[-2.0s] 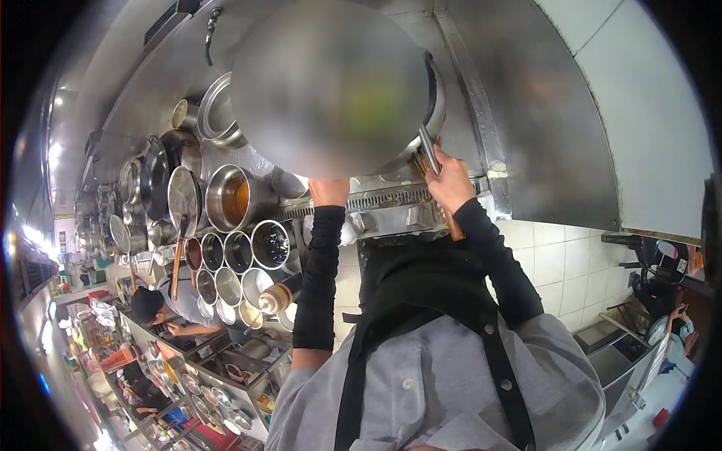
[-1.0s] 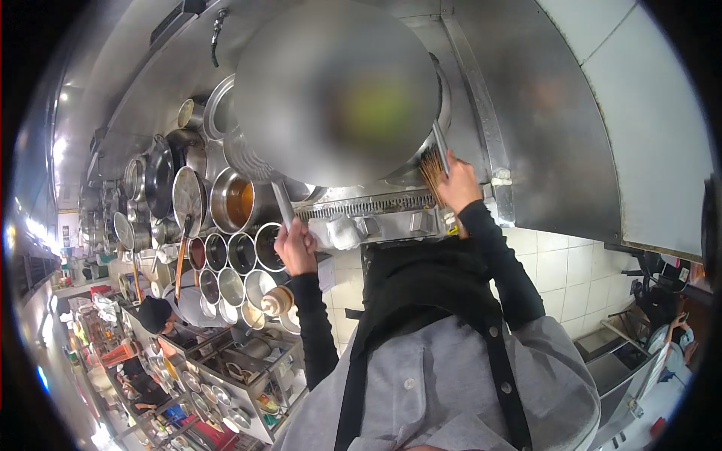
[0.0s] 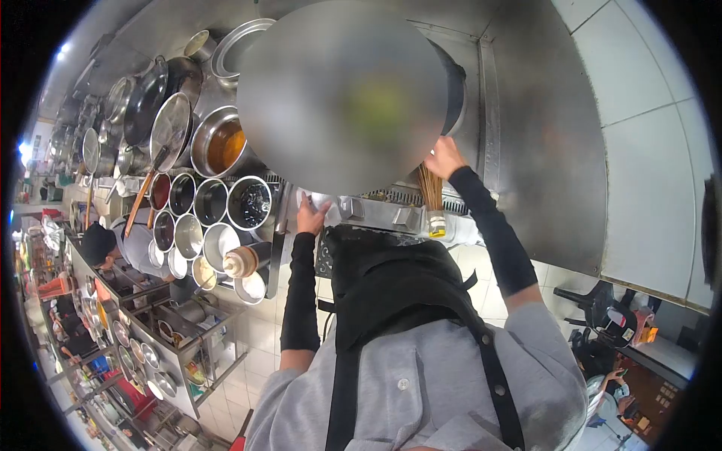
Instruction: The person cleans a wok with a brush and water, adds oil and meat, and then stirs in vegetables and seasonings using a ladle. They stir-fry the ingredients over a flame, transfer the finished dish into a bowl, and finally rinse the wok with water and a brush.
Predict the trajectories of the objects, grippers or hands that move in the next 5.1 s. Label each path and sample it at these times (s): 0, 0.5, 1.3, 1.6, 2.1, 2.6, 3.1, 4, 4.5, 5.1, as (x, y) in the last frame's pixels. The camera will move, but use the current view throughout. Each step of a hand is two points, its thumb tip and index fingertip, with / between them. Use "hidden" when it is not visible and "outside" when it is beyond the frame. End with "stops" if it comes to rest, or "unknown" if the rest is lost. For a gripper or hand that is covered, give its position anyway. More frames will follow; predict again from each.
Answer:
black wok: (381, 96) (381, 96) hidden hidden (387, 95) (389, 96) (384, 121) (388, 91) (390, 97) (385, 106)
long steel ladle with wooden grip: (455, 144) (455, 176) (447, 191) (454, 206) (444, 202) (432, 197) (427, 174) (448, 155) (446, 164) (425, 167)
white cloth: (316, 201) (304, 205) hidden hidden hidden (388, 166) (381, 202) (387, 152) (388, 157) (379, 179)
left hand: (327, 205)/(305, 191) (297, 196)/(310, 191) (378, 129)/(390, 142) (391, 142)/(395, 144) (383, 157)/(393, 157) (385, 157)/(395, 159) (377, 192)/(383, 188) (382, 139)/(391, 143) (389, 146)/(395, 149) (377, 174)/(380, 173)
right hand: (430, 150)/(423, 131) (485, 229)/(480, 198) (450, 212)/(455, 198) (463, 233)/(464, 219) (440, 205)/(443, 199) (468, 252)/(455, 234) (455, 239)/(449, 221) (455, 204)/(455, 195) (472, 226)/(470, 203) (451, 237)/(456, 213)

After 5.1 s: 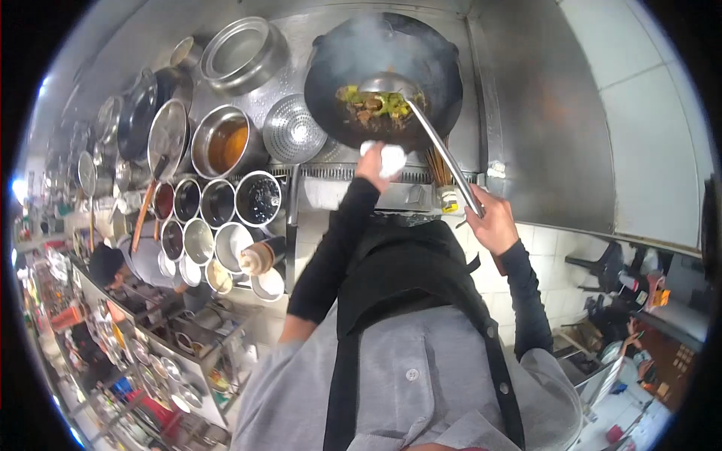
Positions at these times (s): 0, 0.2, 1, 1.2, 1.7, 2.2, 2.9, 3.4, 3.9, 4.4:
black wok: (384, 88) (382, 76) (386, 71) stops
long steel ladle with wooden grip: (435, 140) (453, 98) (249, 47) (222, 54) (261, 85) (257, 241) (267, 249) (250, 254) (254, 243) (382, 118)
white cloth: (388, 159) (391, 132) (282, 266) (202, 309) (214, 302) (231, 280) (234, 285) (231, 301) (220, 305) (334, 198)
left hand: (385, 155)/(388, 154) (383, 118)/(391, 120) (288, 262)/(286, 246) (200, 307)/(201, 287) (204, 296)/(209, 287) (219, 274)/(222, 269) (221, 281)/(223, 274) (213, 300)/(218, 291) (210, 307)/(206, 291) (330, 190)/(333, 181)
right hand: (469, 206)/(471, 182) (475, 183)/(470, 164) (259, 65)/(266, 65) (232, 72)/(236, 69) (284, 128)/(285, 117) (315, 254)/(304, 241) (299, 255)/(304, 254) (296, 261)/(299, 260) (299, 255)/(300, 254) (417, 169)/(411, 167)

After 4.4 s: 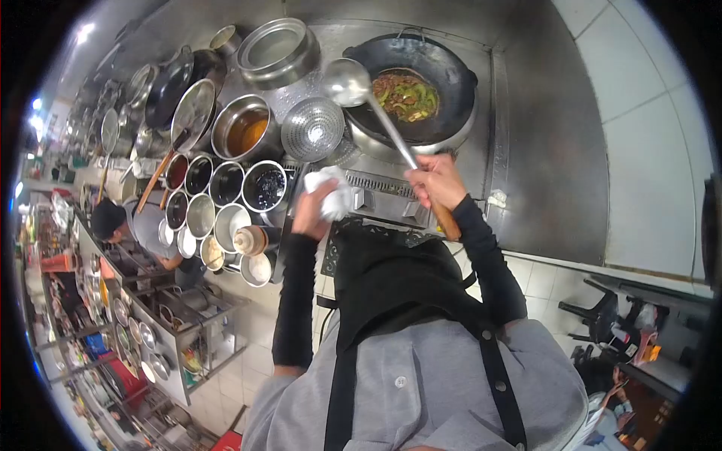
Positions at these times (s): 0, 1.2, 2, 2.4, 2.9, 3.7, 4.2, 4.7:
black wok: (411, 90) (395, 125) (399, 114) (402, 106) (406, 93) (400, 119) (403, 102) (406, 103)
long steel ladle with wooden grip: (387, 124) (428, 145) (426, 140) (439, 147) (434, 155) (434, 148) (441, 137) (432, 146)
white cloth: (332, 193) (382, 203) (379, 195) (389, 177) (399, 151) (386, 201) (395, 156) (392, 164)
left hand: (330, 183)/(335, 177) (392, 197)/(385, 184) (389, 197)/(383, 181) (382, 163)/(393, 165) (394, 135)/(404, 139) (387, 180)/(391, 179) (389, 142)/(396, 145) (385, 155)/(393, 159)
right hand: (412, 175)/(407, 173) (450, 209)/(451, 186) (440, 207)/(445, 189) (451, 211)/(454, 196) (459, 211)/(456, 194) (451, 218)/(454, 195) (456, 196)/(460, 179) (447, 207)/(450, 194)

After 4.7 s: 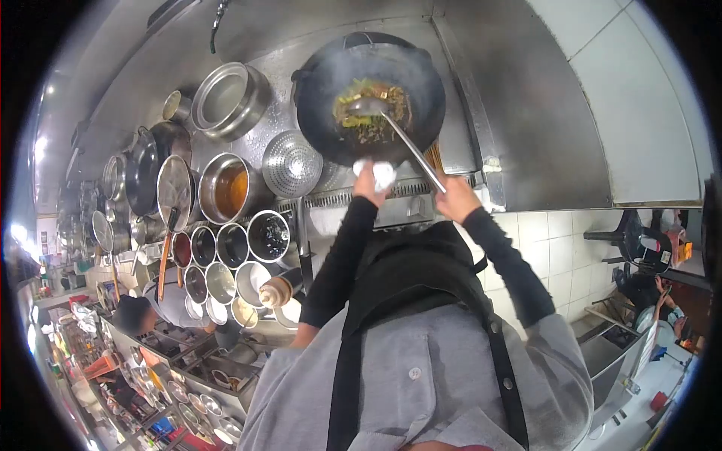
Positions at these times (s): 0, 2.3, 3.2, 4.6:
black wok: (370, 105) (367, 118) (372, 125) outside
long steel ladle with wooden grip: (411, 144) (425, 144) (384, 175) outside
white cloth: (379, 174) (377, 193) (360, 209) outside
left hand: (369, 167)/(378, 168) (372, 198)/(372, 184) (367, 201)/(367, 201) outside
right hand: (446, 199)/(444, 185) (450, 214)/(451, 191) (393, 213)/(386, 206) outside

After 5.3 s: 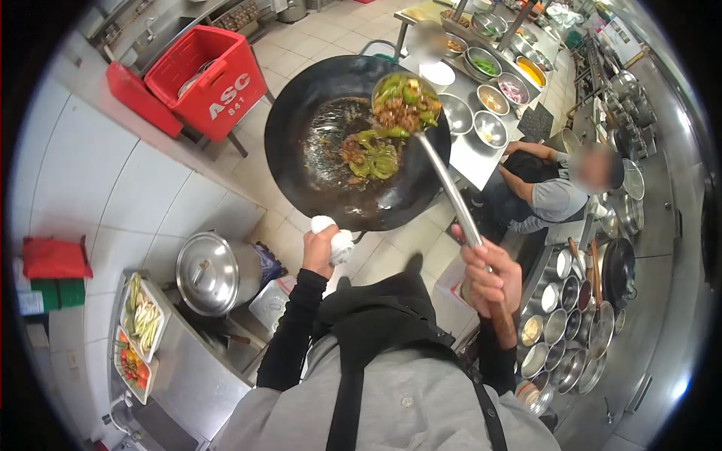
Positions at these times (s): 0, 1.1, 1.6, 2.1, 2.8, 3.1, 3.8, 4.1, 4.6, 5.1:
black wok: (357, 143) (380, 97) (378, 105) (353, 125) (331, 176) (345, 188) (309, 153) (337, 156) (326, 126) (347, 104)
long steel ladle with wooden grip: (449, 186) (481, 90) (495, 86) (418, 110) (399, 174) (392, 201) (382, 164) (385, 164) (401, 130) (436, 85)
white cloth: (335, 240) (410, 173) (406, 179) (397, 189) (375, 219) (382, 238) (361, 213) (372, 225) (374, 197) (374, 180)
left hand: (335, 231)/(337, 234) (403, 164)/(406, 164) (400, 172)/(404, 171) (389, 181)/(389, 181) (367, 216)/(371, 218) (372, 233)/(375, 233) (359, 206)/(355, 211) (364, 216)/(365, 215) (371, 187)/(366, 193) (366, 173)/(367, 172)
right hand: (482, 246)/(458, 230) (504, 129)/(499, 114) (514, 121)/(506, 116) (452, 134)/(439, 121) (439, 180)/(433, 184) (439, 187)/(427, 201) (433, 171)/(420, 179) (438, 163)/(422, 175) (442, 150)/(435, 154) (491, 113)/(471, 114)

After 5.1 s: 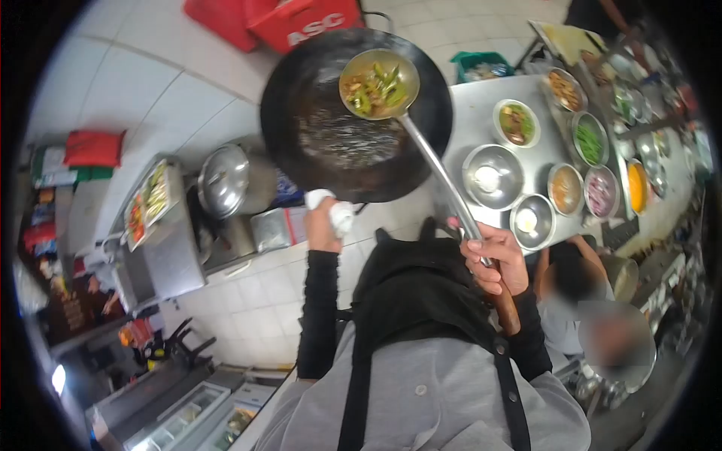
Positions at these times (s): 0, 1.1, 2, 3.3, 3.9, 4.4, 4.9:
black wok: (357, 116) (428, 87) (430, 90) (430, 79) (441, 84) (271, 237) (254, 393)
long steel ladle with wooden grip: (433, 160) (550, 184) (497, 139) (553, 186) (474, 150) (347, 187) (232, 357)
white cloth: (335, 212) (397, 170) (408, 184) (395, 162) (392, 180) (308, 311) (300, 402)
left hand: (332, 201)/(334, 200) (393, 154)/(394, 155) (406, 171)/(407, 173) (394, 147)/(395, 149) (390, 165)/(388, 168) (301, 304)/(307, 301) (294, 402)/(295, 399)
right hand: (474, 243)/(455, 223) (544, 259)/(553, 236) (497, 207)/(499, 186) (548, 263)/(559, 237) (479, 239)/(488, 239) (404, 265)/(415, 262) (277, 353)/(276, 345)

